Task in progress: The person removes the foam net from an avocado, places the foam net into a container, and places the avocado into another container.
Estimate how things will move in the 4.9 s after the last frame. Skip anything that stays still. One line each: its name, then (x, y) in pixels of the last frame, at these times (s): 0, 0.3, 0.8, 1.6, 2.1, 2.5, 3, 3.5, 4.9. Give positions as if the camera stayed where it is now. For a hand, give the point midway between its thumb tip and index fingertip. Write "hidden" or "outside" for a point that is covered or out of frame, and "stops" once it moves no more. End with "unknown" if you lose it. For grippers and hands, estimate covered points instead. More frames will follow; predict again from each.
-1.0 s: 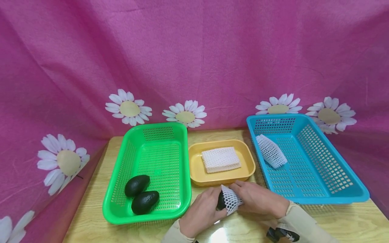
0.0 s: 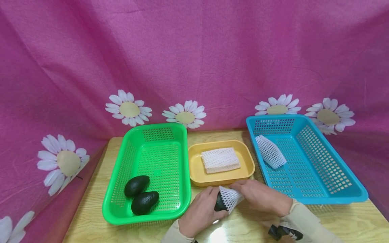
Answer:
white foam net: (231, 198) (232, 199) (229, 200) (235, 198) (236, 194) (236, 189) (235, 183) (233, 174) (221, 155)
right hand: (238, 190) (240, 191) (230, 197) (237, 191) (236, 186) (237, 182) (237, 175) (236, 168) (222, 147)

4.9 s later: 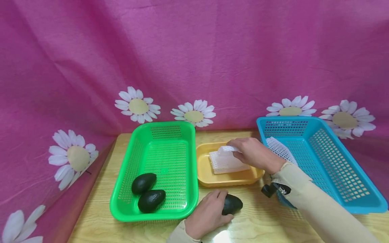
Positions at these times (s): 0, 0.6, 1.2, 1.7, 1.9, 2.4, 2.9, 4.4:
white foam net: (230, 156) (226, 148) (222, 147) (223, 153) (224, 156) (224, 159) (224, 159) (230, 158)
right hand: (231, 148) (226, 143) (221, 144) (222, 151) (223, 156) (222, 162) (220, 161) (226, 164)

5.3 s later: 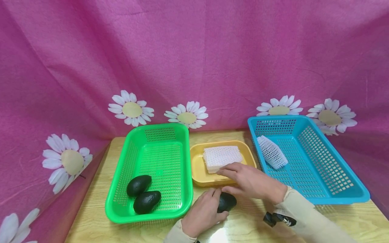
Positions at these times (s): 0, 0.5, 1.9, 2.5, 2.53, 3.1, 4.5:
dark avocado: (225, 202) (225, 202) (228, 198) (224, 197) (224, 197) (217, 194) (177, 186)
left hand: (226, 198) (225, 201) (229, 196) (226, 192) (225, 192) (219, 189) (182, 182)
right hand: (221, 178) (224, 186) (227, 188) (224, 185) (224, 185) (221, 183) (212, 181)

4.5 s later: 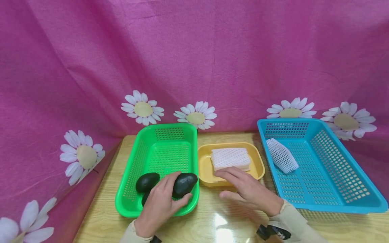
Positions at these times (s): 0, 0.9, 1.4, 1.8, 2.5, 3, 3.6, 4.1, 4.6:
dark avocado: (184, 184) (173, 187) (173, 189) (170, 188) (171, 191) stops
left hand: (189, 181) (177, 183) (177, 186) (175, 186) (174, 185) (175, 179) (186, 174) (197, 171) (209, 171)
right hand: (218, 181) (216, 181) (213, 181) (213, 181) (216, 181) (221, 179) (232, 173) (240, 170) (253, 166)

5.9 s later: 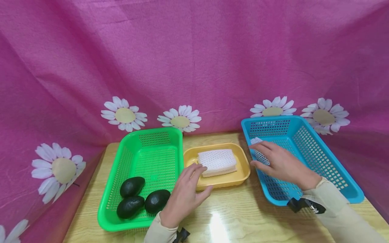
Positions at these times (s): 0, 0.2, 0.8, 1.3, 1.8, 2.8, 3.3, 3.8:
left hand: (212, 176) (214, 177) (221, 182) (225, 183) (231, 185) (238, 181) (243, 178) (244, 178)
right hand: (250, 154) (251, 151) (253, 146) (252, 143) (254, 143) (257, 146) stops

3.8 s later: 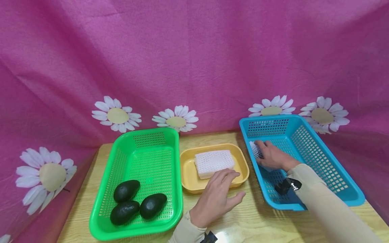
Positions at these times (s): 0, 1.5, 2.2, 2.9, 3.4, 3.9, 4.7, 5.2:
avocado wrapped in white foam net: (264, 155) (269, 161) (270, 160) (273, 154) (272, 153) (269, 155) (254, 171) (245, 183)
left hand: (243, 181) (241, 183) (240, 187) (234, 192) (231, 193) (230, 195) (228, 198) (226, 199)
right hand: (255, 149) (258, 156) (261, 153) (265, 150) (266, 149) (263, 151) (248, 165) (239, 178)

